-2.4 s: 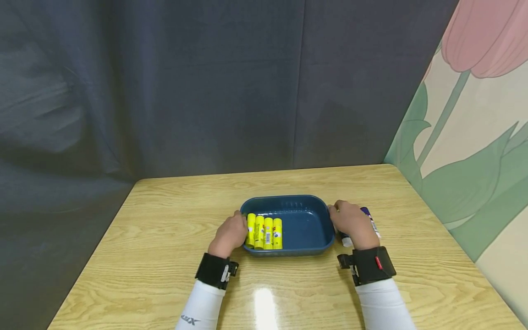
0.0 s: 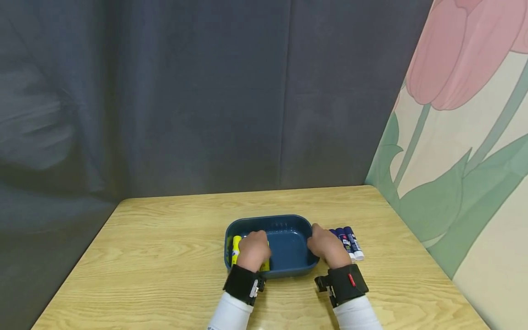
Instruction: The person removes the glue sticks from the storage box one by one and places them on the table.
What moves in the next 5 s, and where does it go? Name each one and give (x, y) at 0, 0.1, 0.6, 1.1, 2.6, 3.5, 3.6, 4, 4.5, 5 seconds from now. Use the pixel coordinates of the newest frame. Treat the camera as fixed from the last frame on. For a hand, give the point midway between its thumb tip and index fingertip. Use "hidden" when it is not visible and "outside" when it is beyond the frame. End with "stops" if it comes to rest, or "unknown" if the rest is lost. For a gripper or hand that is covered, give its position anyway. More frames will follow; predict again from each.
yellow glue stick: (267, 258) (268, 257) (270, 255) (269, 255) (271, 254) (277, 254) (278, 253) (279, 254) (278, 253) (270, 248)
left hand: (272, 252) (273, 250) (276, 247) (277, 247) (279, 246) (285, 245) (285, 245) (287, 244) (287, 243) (279, 236)

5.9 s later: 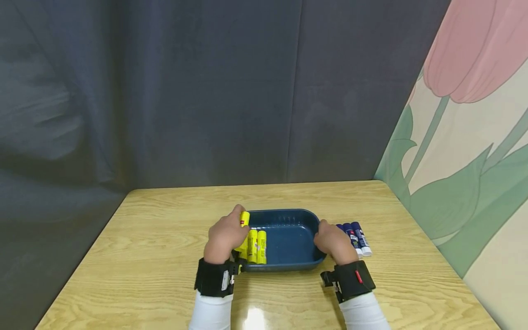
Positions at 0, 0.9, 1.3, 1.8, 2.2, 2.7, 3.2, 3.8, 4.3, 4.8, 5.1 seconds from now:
yellow glue stick: (243, 232) (217, 239) (220, 243) stops
left hand: (252, 219) (226, 226) (228, 233) (229, 234) (228, 232) (225, 232) (220, 232) (219, 229) (238, 218) (269, 229) (271, 239)

